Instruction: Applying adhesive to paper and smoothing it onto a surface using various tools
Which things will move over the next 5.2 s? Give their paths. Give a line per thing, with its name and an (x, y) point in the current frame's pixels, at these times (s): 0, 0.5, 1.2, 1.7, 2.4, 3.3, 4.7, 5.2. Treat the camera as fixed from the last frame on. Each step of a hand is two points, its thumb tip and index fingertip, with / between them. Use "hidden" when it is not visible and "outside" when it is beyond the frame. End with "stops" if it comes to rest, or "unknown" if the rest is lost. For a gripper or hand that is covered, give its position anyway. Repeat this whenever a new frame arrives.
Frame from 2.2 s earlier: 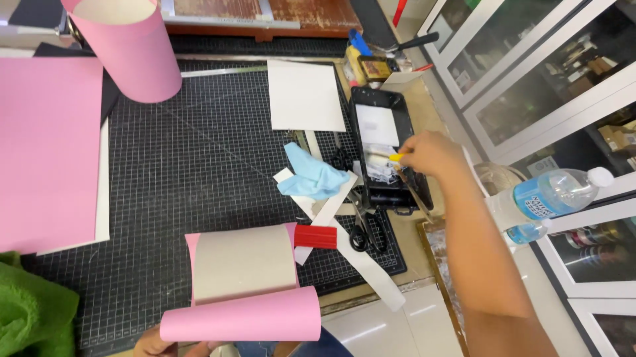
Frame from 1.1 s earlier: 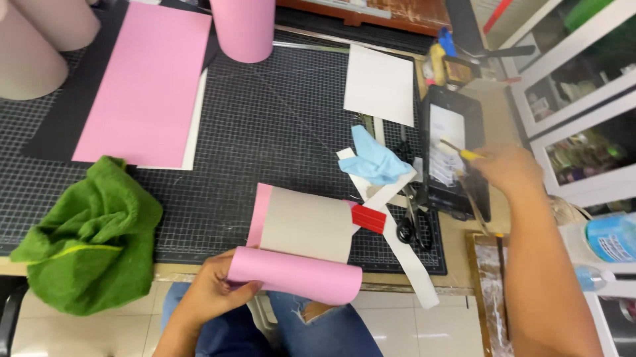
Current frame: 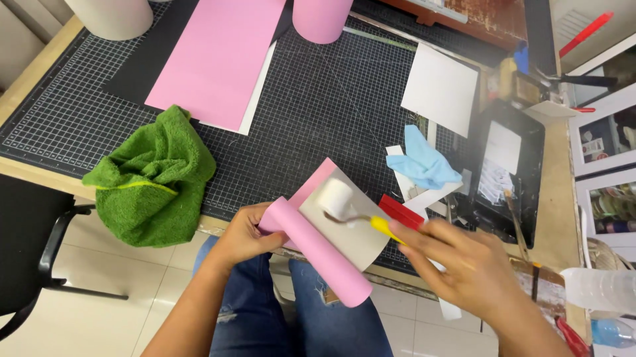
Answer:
small paint roller with yellow handle: (378, 223) (362, 223) (412, 278) (418, 265) (401, 235) (436, 269) (365, 224) (366, 223)
curled pink paper with grey cardboard: (323, 231) (323, 231) (326, 226) (324, 228) (317, 237) (316, 245) (331, 231) (331, 229)
right hand: (411, 247)/(394, 227) (395, 251)/(377, 228) (446, 305)/(420, 266) (450, 291)/(425, 251) (432, 262)/(414, 231) (467, 290)/(443, 250) (397, 259)/(379, 232) (397, 263)/(381, 232)

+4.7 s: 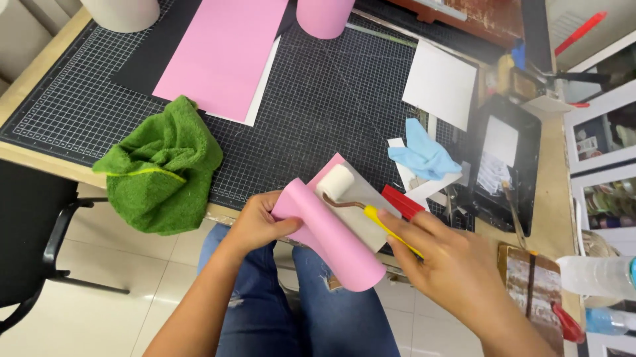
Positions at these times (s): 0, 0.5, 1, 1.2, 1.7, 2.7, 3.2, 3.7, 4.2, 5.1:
small paint roller with yellow handle: (371, 211) (372, 211) (545, 199) (511, 194) (517, 185) (386, 224) (390, 220) (420, 241) (388, 216) (435, 249)
left hand: (297, 223)/(292, 222) (300, 225)/(294, 223) (291, 225)/(289, 221) (284, 225)/(281, 222) (288, 227)/(283, 223) (294, 223)/(292, 221) (295, 219)/(288, 219) (297, 218)/(289, 217) (295, 221)/(288, 220) (283, 229)/(284, 224)
right hand: (401, 244)/(385, 219) (402, 248)/(386, 219) (558, 231)/(562, 210) (519, 200)/(521, 191) (523, 197)/(526, 187) (419, 245)/(401, 223) (424, 243)/(403, 220) (456, 271)/(435, 242) (419, 240)/(401, 217) (464, 274)/(440, 233)

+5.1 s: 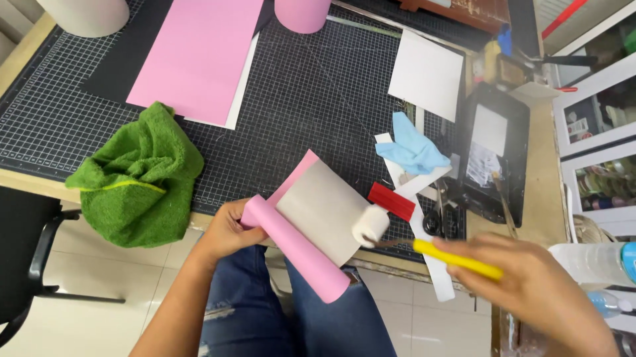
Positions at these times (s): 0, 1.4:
small paint roller with yellow handle: (420, 246) (359, 238)
curled pink paper with grey cardboard: (310, 224) (275, 266)
left hand: (270, 231)/(270, 225) (274, 154)/(293, 207)
right hand: (450, 271)/(425, 230) (393, 260)/(370, 233)

